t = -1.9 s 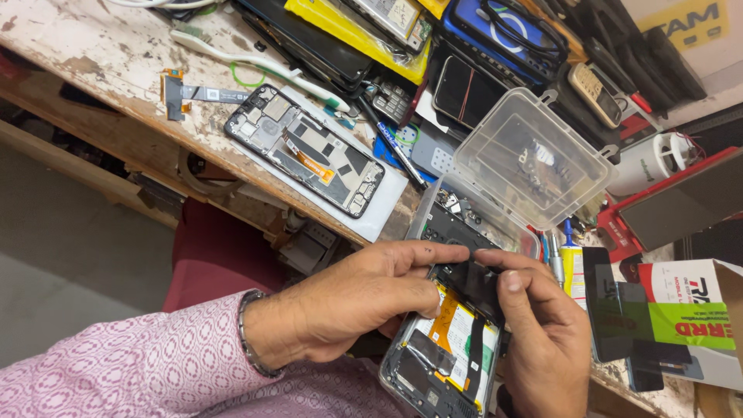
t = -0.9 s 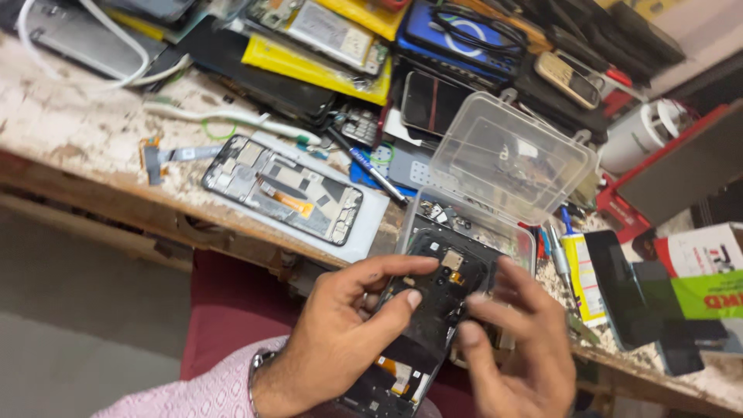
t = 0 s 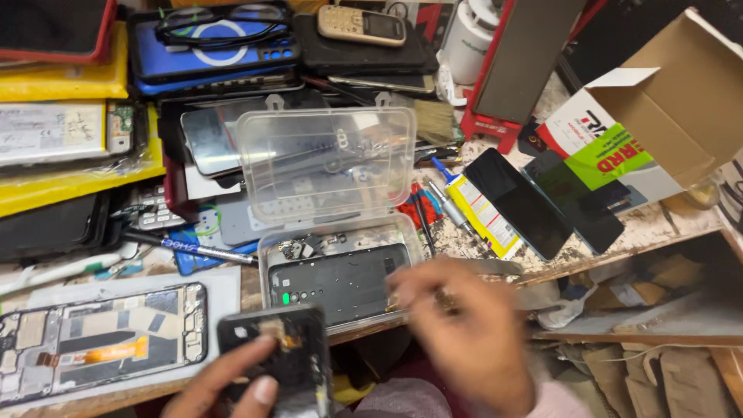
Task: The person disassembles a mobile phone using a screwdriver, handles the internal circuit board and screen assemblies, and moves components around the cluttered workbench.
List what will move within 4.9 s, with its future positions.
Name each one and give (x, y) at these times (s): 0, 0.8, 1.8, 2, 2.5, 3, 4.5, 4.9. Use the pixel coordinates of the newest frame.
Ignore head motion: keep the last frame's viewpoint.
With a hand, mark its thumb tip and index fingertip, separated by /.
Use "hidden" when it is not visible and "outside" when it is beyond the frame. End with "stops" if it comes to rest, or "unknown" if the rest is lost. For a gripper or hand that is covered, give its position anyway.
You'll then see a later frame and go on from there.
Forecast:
opened black smartphone: (279, 392) (265, 353) (257, 348) (253, 349) (244, 359) stops
silver precision screwdriver: (454, 212) (469, 204) (379, 253) (390, 262) (351, 290) (350, 301) (342, 308) (353, 316)
black motherboard cover: (276, 351) (260, 301) (257, 293) (252, 294) (247, 297) stops
left hand: (271, 377)/(265, 344) (250, 328)/(250, 287) (254, 318)/(261, 282) (255, 319)/(260, 286) (255, 326)/(258, 302) (248, 323)/(258, 308) (244, 320)/(262, 302) (232, 325)/(256, 292)
right hand: (416, 299)/(411, 295) (466, 205)/(474, 187) (376, 267)/(403, 228) (390, 273)/(431, 241) (347, 291)/(392, 265) (353, 307)/(389, 273) (343, 313)/(382, 287) (357, 327)/(377, 293)

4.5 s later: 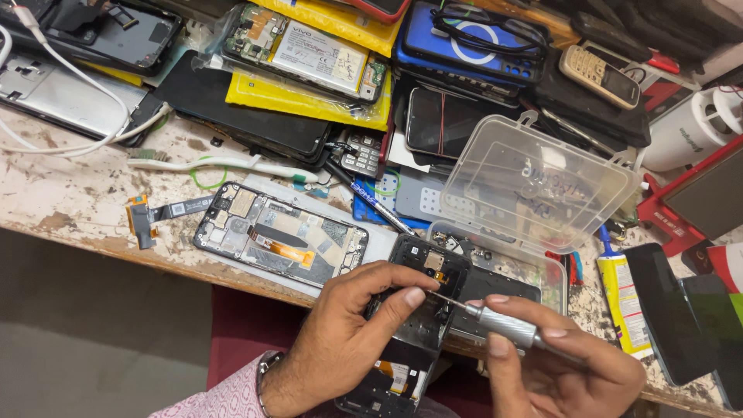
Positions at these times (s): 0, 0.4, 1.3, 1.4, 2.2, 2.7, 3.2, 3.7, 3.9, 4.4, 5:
opened black smartphone: (406, 332) (407, 330) (404, 349) (406, 352) (425, 375) (415, 370) (390, 360) (398, 357) (411, 361) (425, 376) (430, 377)
silver precision screwdriver: (509, 326) (511, 338) (451, 344) (462, 344) (457, 356) (454, 365) (520, 342) (525, 343) (548, 357) (514, 373) (511, 376)
black motherboard cover: (427, 279) (425, 277) (429, 286) (432, 288) (450, 313) (431, 312) (406, 302) (415, 301) (428, 305) (452, 317) (454, 317)
left hand: (417, 294)/(430, 285) (404, 293)/(431, 273) (408, 313)/(438, 285) (409, 314)/(439, 286) (432, 338)/(461, 309) (410, 332)/(440, 305) (390, 325)/(410, 302) (409, 330)/(422, 313) (427, 335)/(438, 320) (445, 349)/(453, 332) (445, 349)/(449, 338)
right hand: (503, 331)/(566, 328) (505, 349)/(553, 330) (467, 388)/(471, 350) (470, 384)/(482, 335) (472, 409)/(475, 362) (462, 400)/(473, 372) (528, 359)/(536, 347) (531, 356)/(540, 345) (553, 367)/(582, 366) (519, 382)/(555, 380) (514, 387)/(549, 380)

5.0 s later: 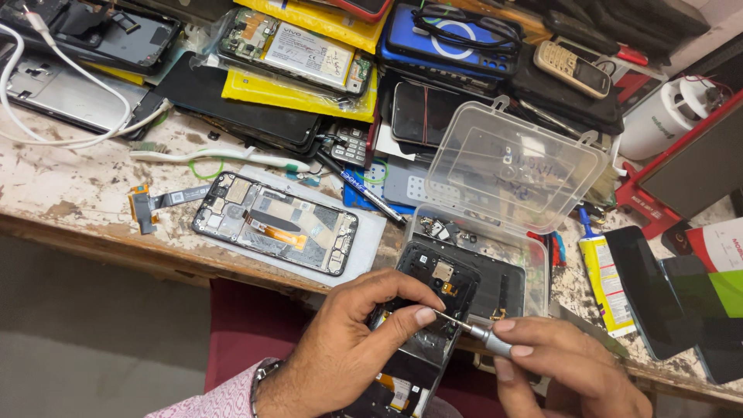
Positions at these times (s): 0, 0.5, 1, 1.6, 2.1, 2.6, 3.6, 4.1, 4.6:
opened black smartphone: (418, 343) (405, 348) (412, 356) (421, 376) (423, 389) (428, 389) (418, 395) stops
silver precision screwdriver: (493, 340) (530, 325) (556, 294) (516, 263) (479, 295) (468, 296) stops
black motherboard cover: (438, 287) (427, 301) (434, 313) (442, 339) (441, 352) (445, 348) (437, 359) stops
left hand: (430, 316)/(434, 308) (400, 301)/(405, 234) (410, 314)/(413, 279) (429, 355)/(432, 312) (406, 371)/(421, 352) (414, 373)/(414, 360) (404, 388)/(421, 357) (397, 390)/(415, 368) (394, 389)/(418, 360)
right hand: (498, 352)/(527, 339) (534, 338)/(573, 329) (553, 307)/(592, 301) (514, 304)/(507, 289) (460, 338)/(467, 293) (445, 352)/(455, 290) stops

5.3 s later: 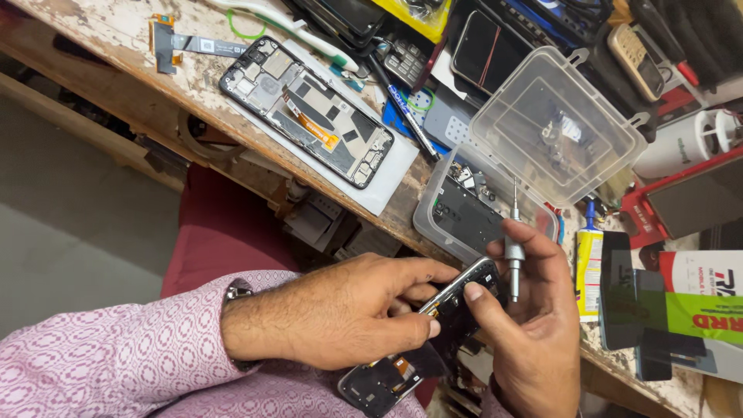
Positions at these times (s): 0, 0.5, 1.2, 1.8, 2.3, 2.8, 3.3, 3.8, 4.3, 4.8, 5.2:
opened black smartphone: (427, 339) (428, 339) (436, 329) (435, 328) (489, 304) (464, 281) (453, 272) (472, 302) (471, 305) (470, 292) (433, 251)
silver precision screwdriver: (514, 246) (515, 244) (530, 233) (529, 231) (636, 231) (617, 267) (572, 269) (579, 263) (587, 257) (598, 248) (598, 248)
black motherboard cover: (467, 300) (465, 299) (477, 290) (475, 289) (542, 274) (514, 258) (503, 248) (524, 295) (528, 291) (526, 281) (482, 222)
left hand: (426, 331)/(461, 273) (415, 337)/(467, 275) (416, 324)/(474, 276) (414, 326)/(468, 274) (475, 293)/(530, 258) (443, 263)/(487, 233) (429, 252)/(473, 199) (466, 284)/(502, 202) (472, 284)/(505, 197) (460, 277)/(499, 199) (407, 228)/(440, 156)
right hand: (469, 290)/(510, 231) (470, 292)/(514, 227) (473, 281)/(517, 220) (470, 281)/(516, 216) (548, 263)/(615, 207) (590, 298)/(584, 277) (543, 299)/(538, 282) (518, 286)/(523, 262) (503, 287)/(506, 272) (541, 282)/(551, 270) (558, 271)/(561, 258)

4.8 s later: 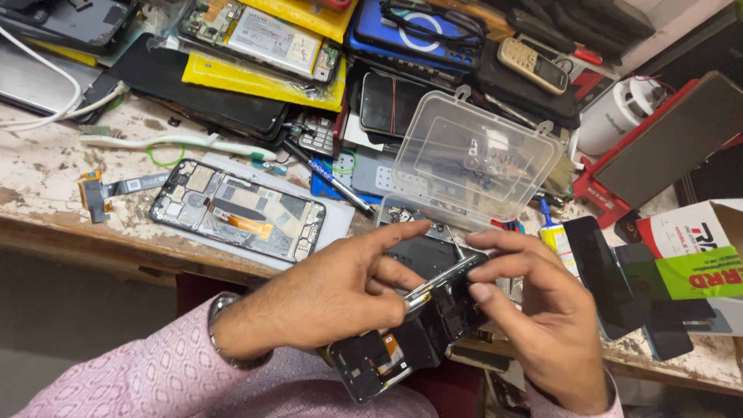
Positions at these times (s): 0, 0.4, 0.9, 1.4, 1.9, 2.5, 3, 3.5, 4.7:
opened black smartphone: (416, 323) (374, 296) (372, 299) (407, 329) (410, 340) (383, 315) (374, 298) (411, 296) (423, 305)
silver precision screwdriver: (460, 251) (460, 251) (460, 251) (460, 251) (460, 251) (460, 251) (489, 265) (537, 283) (525, 308)
black motherboard cover: (461, 296) (410, 254) (409, 257) (447, 291) (438, 297) (404, 267) (388, 248) (423, 239) (438, 256)
left hand: (398, 314)/(423, 227) (341, 284)/(358, 208) (335, 285)/(351, 214) (377, 319)/(398, 247) (414, 349)/(446, 300) (391, 314)/(413, 264) (379, 291)/(406, 258) (411, 279)/(445, 272) (431, 304)/(444, 275)
right hand: (474, 292)/(477, 280) (500, 272)/(498, 260) (478, 275)/(467, 263) (478, 284)/(469, 250) (476, 291)/(464, 260) (513, 278)/(522, 261) (474, 283)/(483, 265) (495, 310)/(492, 273) (491, 329)/(532, 317)

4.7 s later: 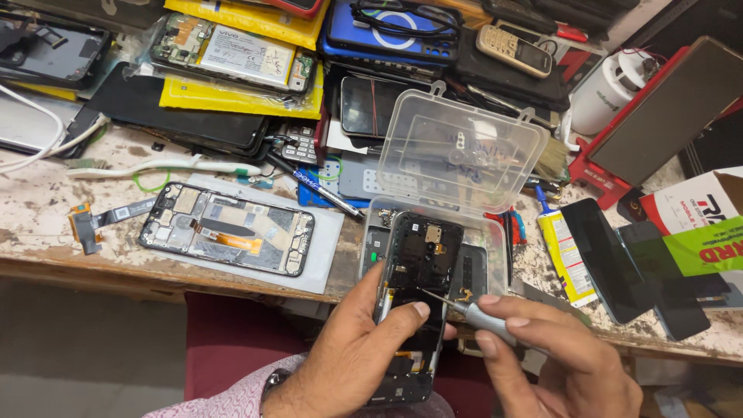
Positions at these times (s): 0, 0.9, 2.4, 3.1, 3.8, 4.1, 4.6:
opened black smartphone: (412, 309) (411, 310) (426, 324) (420, 315) (410, 327) (413, 323) (400, 324)
silver precision screwdriver: (488, 322) (462, 322) (510, 295) (617, 287) (485, 357) (523, 333) (555, 315)
black motherboard cover: (424, 257) (422, 258) (434, 264) (430, 258) (426, 260) (497, 256) (517, 242)
left hand: (420, 307)/(433, 275) (420, 307)/(431, 276) (427, 305)/(458, 289) (423, 306)/(444, 282) (371, 267)/(441, 284) (369, 268)/(439, 287) (345, 265)/(427, 280)
right hand: (482, 330)/(521, 314) (478, 350)/(479, 321) (488, 295)/(491, 273) (568, 262)/(567, 247) (459, 298)/(467, 290) (507, 264)/(525, 258) (548, 259)/(562, 263)

